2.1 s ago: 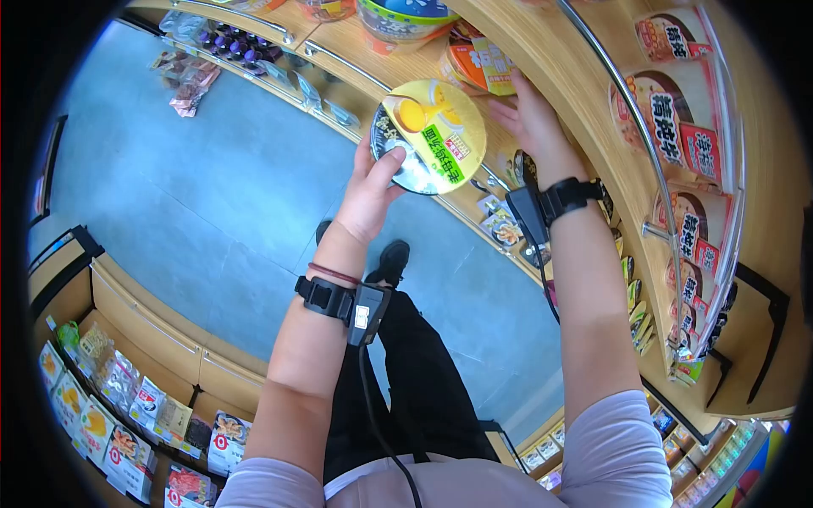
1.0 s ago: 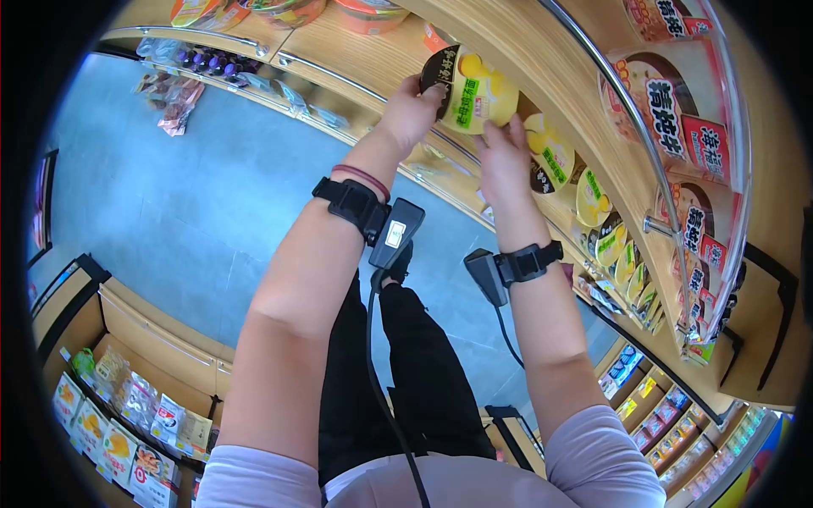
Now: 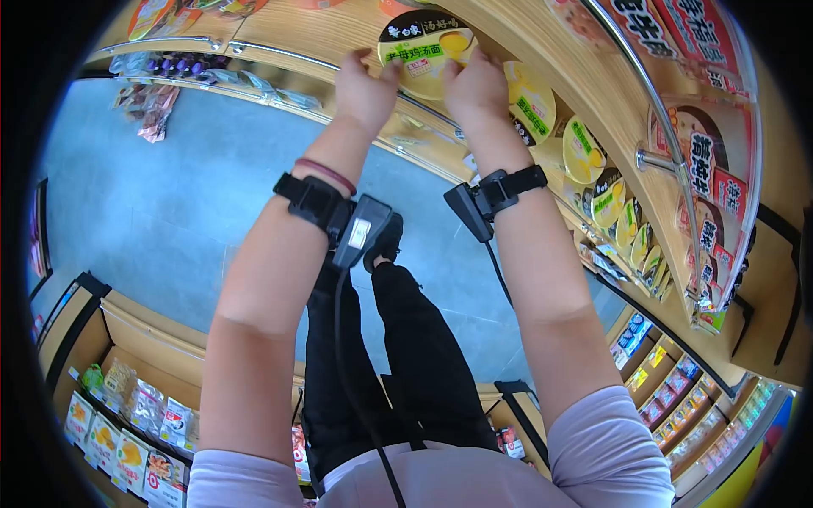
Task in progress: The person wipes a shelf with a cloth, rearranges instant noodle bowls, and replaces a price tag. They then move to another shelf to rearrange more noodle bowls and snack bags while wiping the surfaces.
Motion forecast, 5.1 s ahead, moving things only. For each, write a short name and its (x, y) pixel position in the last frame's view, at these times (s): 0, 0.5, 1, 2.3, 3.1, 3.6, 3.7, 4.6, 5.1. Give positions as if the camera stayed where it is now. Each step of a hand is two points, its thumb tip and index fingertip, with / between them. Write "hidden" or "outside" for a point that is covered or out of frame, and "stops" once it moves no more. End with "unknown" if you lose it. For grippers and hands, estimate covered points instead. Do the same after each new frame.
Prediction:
yellow instant noodle bowl: (427, 53) (434, 56) (434, 61) (437, 62) (421, 110) (419, 122) (420, 121) (430, 119) (450, 122)
yellow instant noodle bowl: (527, 102) (514, 98) (523, 106) (521, 93) (513, 101) (513, 101) (513, 101) (511, 120) (515, 121)
left hand: (393, 56)/(363, 44) (394, 44)/(385, 32) (392, 46)/(379, 32) (378, 58)/(376, 34) (381, 70)/(393, 37) (395, 79)/(395, 45) (400, 81)/(397, 45) (396, 72)/(398, 43) (394, 70)/(399, 34)
right hand: (446, 63)/(471, 57) (481, 133)/(504, 77) (504, 103)/(549, 71) (498, 126)/(535, 96) (511, 143)/(529, 129) (516, 143)/(530, 131) (514, 143)/(529, 132) (503, 161)/(513, 157) (547, 175)/(565, 169)

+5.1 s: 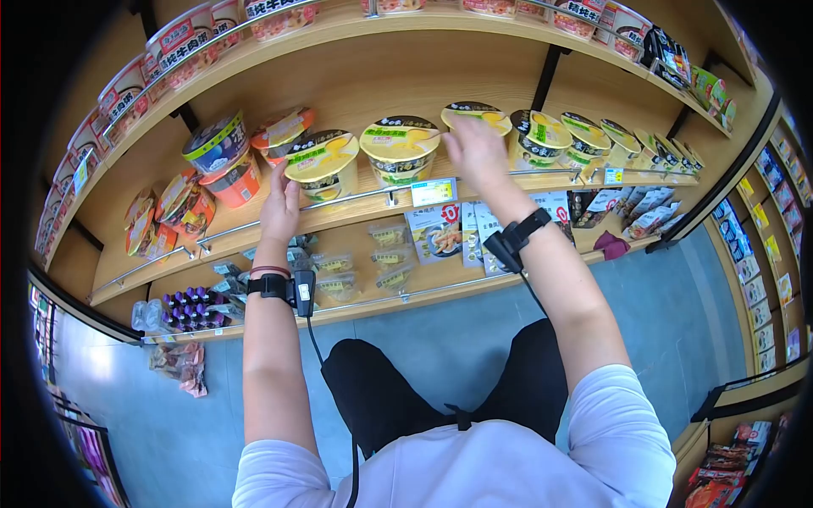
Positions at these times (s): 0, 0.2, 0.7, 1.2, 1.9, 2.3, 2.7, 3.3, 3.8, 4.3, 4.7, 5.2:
yellow instant noodle bowl: (478, 126) (471, 131) (470, 138) stops
left hand: (293, 181)/(282, 160) (293, 181)/(274, 157) (335, 169)/(313, 128) (359, 170)/(381, 137) (386, 174)/(372, 137) (391, 171)/(372, 137) stops
right hand: (445, 138)/(449, 120) (476, 138)/(479, 123) (477, 149)/(477, 139) (472, 154)/(471, 142) (534, 148)/(535, 136) (528, 149)/(531, 135) (558, 140)/(567, 125) (556, 154)/(556, 139) (566, 137)/(561, 127) (552, 151)/(551, 142) stops

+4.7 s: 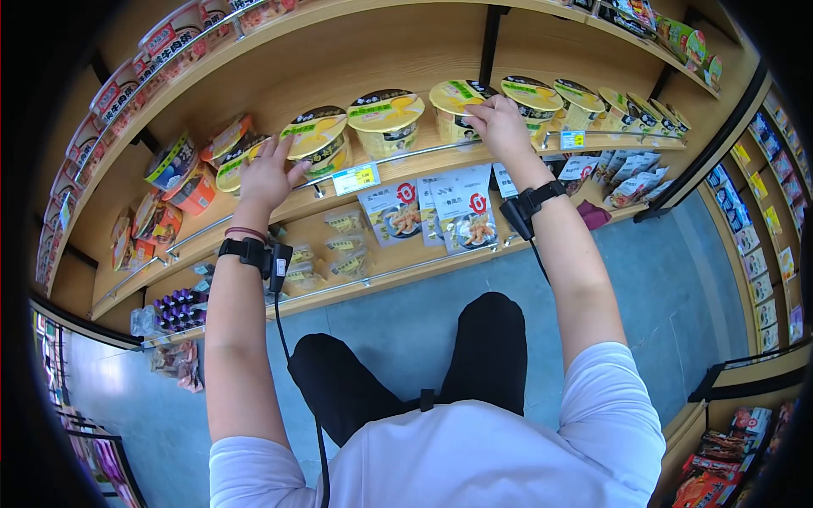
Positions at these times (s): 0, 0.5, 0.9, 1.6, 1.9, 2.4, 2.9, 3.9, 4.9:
right hand: (471, 120)/(472, 109) (469, 120)/(470, 109) (487, 119)/(479, 112) (485, 114)/(476, 106) (472, 116)/(470, 102) (476, 118)/(473, 108) (488, 118)/(477, 107) (375, 136)/(377, 124) (395, 130)/(385, 118)

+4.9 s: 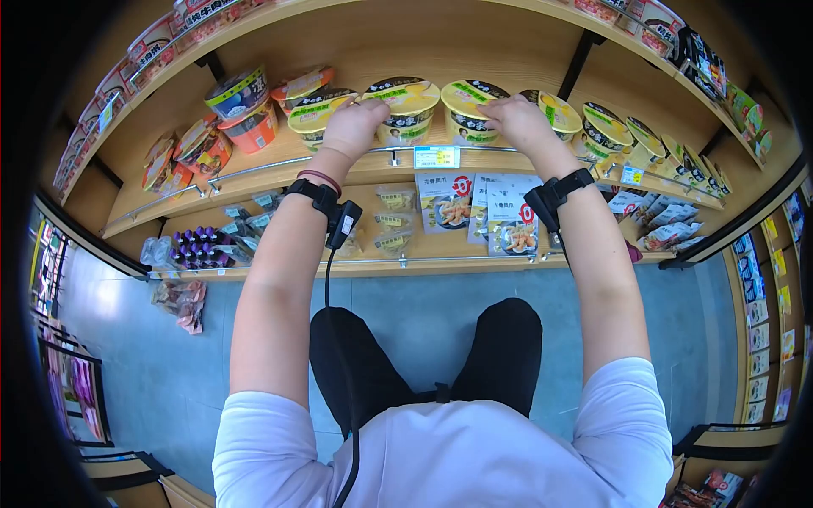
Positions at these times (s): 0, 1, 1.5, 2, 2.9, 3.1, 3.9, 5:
left hand: (374, 119)/(383, 115) (329, 133)/(325, 115) (331, 134)/(323, 134) (338, 136)/(316, 112) (326, 160)/(268, 130) (332, 150)/(274, 126) (333, 156)/(276, 130) outside
right hand: (489, 122)/(481, 108) (488, 122)/(481, 108) (493, 124)/(484, 108) (499, 123)/(484, 103) (489, 124)/(479, 107) (488, 123)/(478, 106) (480, 138)/(477, 125) unknown

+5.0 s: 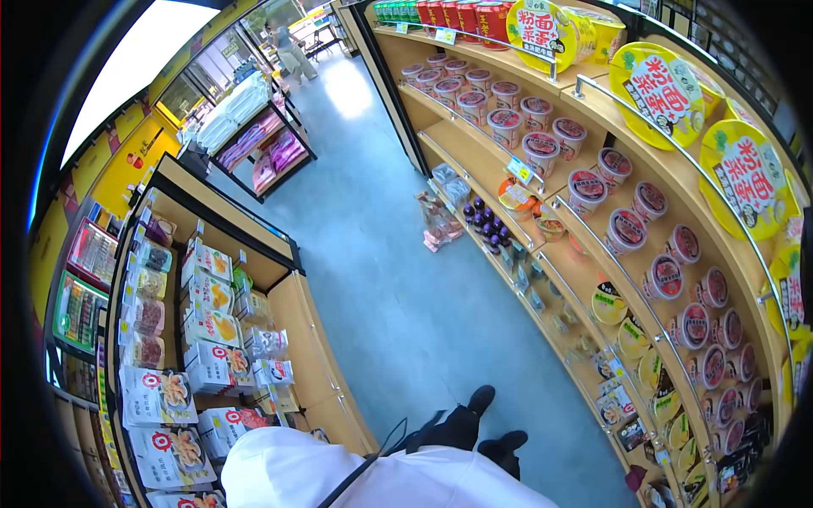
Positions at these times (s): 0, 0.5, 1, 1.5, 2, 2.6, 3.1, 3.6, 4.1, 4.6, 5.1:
left hand: (405, 451)/(399, 455) (367, 478)/(363, 476) (353, 496)/(350, 492) (362, 499)/(360, 496) (486, 471)/(491, 461) (525, 491)/(532, 483) (509, 486)/(514, 484) (483, 482)/(481, 478) (543, 459)/(538, 452) (562, 482)/(560, 481) (564, 492)/(552, 482)

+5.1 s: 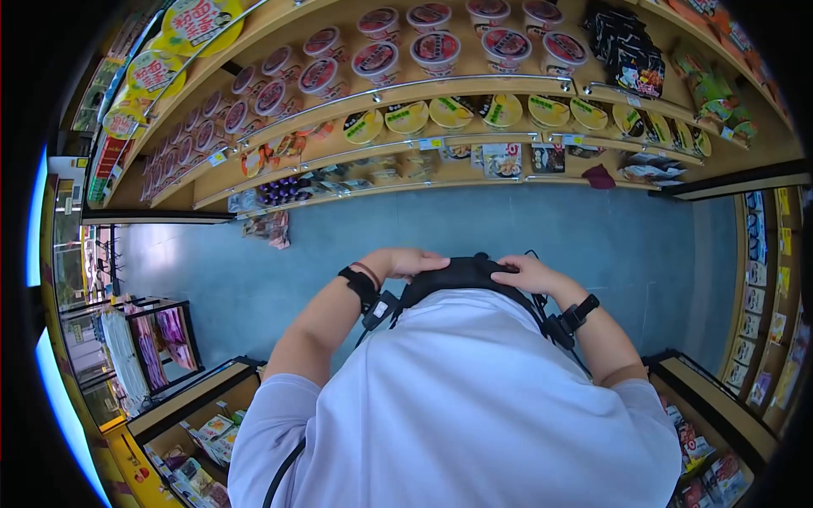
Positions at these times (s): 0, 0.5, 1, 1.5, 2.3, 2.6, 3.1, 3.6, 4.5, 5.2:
left hand: (449, 262)/(447, 265) (413, 226)/(420, 231) (423, 207)/(429, 211) (478, 199)/(480, 203) (506, 134)/(490, 106) (515, 128)/(499, 99) (515, 126)/(503, 99) (554, 129)/(544, 100) (560, 127)/(554, 103) (593, 134)/(593, 108)
right hand: (494, 279)/(495, 270) (563, 244)/(556, 233) (603, 214)/(594, 218) (663, 169)/(663, 177) (581, 141)/(579, 127) (556, 126)/(555, 107) (555, 126)/(552, 113) (589, 127)/(592, 111) (591, 129)/(591, 115) (633, 138)/(634, 124)

